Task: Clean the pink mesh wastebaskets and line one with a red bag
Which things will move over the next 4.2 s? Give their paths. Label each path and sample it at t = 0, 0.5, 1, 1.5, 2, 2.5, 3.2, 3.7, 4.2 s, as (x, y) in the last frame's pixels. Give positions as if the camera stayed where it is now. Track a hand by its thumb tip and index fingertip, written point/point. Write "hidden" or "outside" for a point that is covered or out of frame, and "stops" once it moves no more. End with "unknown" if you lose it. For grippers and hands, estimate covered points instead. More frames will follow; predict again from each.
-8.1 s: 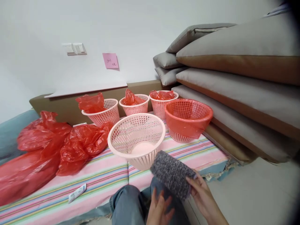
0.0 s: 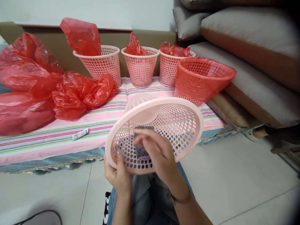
gray cleaning cloth with purple trim: (143, 141) (144, 142) (146, 136) (149, 147) (142, 152) (140, 150) (154, 131) (142, 139) (153, 120)
left hand: (120, 150)/(116, 147) (118, 150)/(114, 147) (118, 152)/(105, 149) (158, 158)/(149, 140) (128, 153)/(129, 146) (142, 150)/(136, 144) (100, 161)/(101, 163) (116, 141)/(115, 134) (118, 138)/(117, 131)
right hand: (142, 141)/(134, 133) (137, 156)/(138, 140) (149, 144)/(145, 135) unknown

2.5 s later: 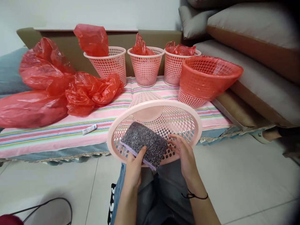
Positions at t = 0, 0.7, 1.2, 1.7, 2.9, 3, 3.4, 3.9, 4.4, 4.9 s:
gray cleaning cloth with purple trim: (144, 145) (158, 128) (146, 135) (157, 117) (151, 153) (151, 153) (151, 153) (150, 154) (145, 152) (144, 150)
left hand: (146, 144)/(141, 140) (109, 150)/(110, 153) (122, 135)/(121, 129) (125, 132)/(123, 126) (122, 140)/(121, 134) (122, 140)/(121, 134) (123, 140)/(121, 134) (125, 140)/(121, 133) (122, 140)/(119, 135) (121, 141)/(119, 135)
right hand: (178, 138)/(169, 135) (165, 143)/(157, 126) (152, 149)/(142, 136) (155, 118)/(152, 112) (167, 135)/(170, 147) (169, 134)/(169, 145) (160, 136)/(163, 144) (143, 149)/(142, 136) (141, 156)/(133, 144) (144, 169)/(137, 142)

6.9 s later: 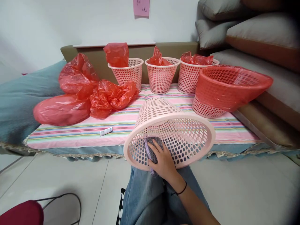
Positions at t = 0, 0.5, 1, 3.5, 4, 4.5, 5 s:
pink mesh wastebasket: (168, 133) (168, 133) (168, 133) (168, 133) (179, 124) (175, 121) (176, 136)
gray cleaning cloth with purple trim: (154, 152) (154, 152) (153, 151) hidden (160, 117) (159, 119) (167, 123)

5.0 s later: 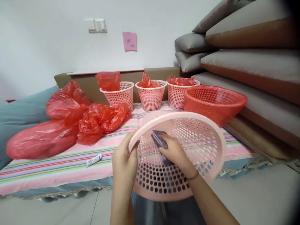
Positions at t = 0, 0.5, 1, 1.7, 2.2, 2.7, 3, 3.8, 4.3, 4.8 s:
pink mesh wastebasket: (174, 155) (174, 165) (172, 162) (180, 165) (178, 164) (176, 163) (175, 165) (176, 164) (179, 160) (178, 158)
gray cleaning cloth with purple trim: (162, 146) (160, 158) (162, 195) (159, 161) (171, 206) (165, 202) (162, 199) (158, 166) (162, 186) (159, 185)
left hand: (137, 141)/(142, 131) (135, 184)/(127, 171) (132, 184)/(125, 178) (137, 184)/(133, 175) (133, 177)/(128, 171) (134, 177)/(131, 171) (132, 178)/(129, 173) (137, 182)/(133, 172) (138, 180)/(135, 170) (137, 180)/(134, 168)
right hand: (161, 148)/(157, 135) (151, 159)/(153, 148) (167, 213)/(155, 185) (155, 166)/(152, 155) (176, 214)/(156, 186) unknown

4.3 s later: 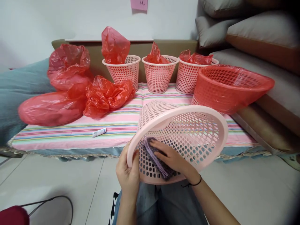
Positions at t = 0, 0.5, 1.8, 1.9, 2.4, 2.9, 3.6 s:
gray cleaning cloth with purple trim: (159, 158) (157, 158) (158, 158) (158, 159) (158, 159) (158, 150) (163, 152)
right hand: (154, 151)/(149, 142) (149, 165)/(148, 146) (157, 151)/(151, 144) (152, 150)/(147, 143) (151, 156)/(148, 145) (156, 145)/(155, 134) (159, 143)/(158, 132)

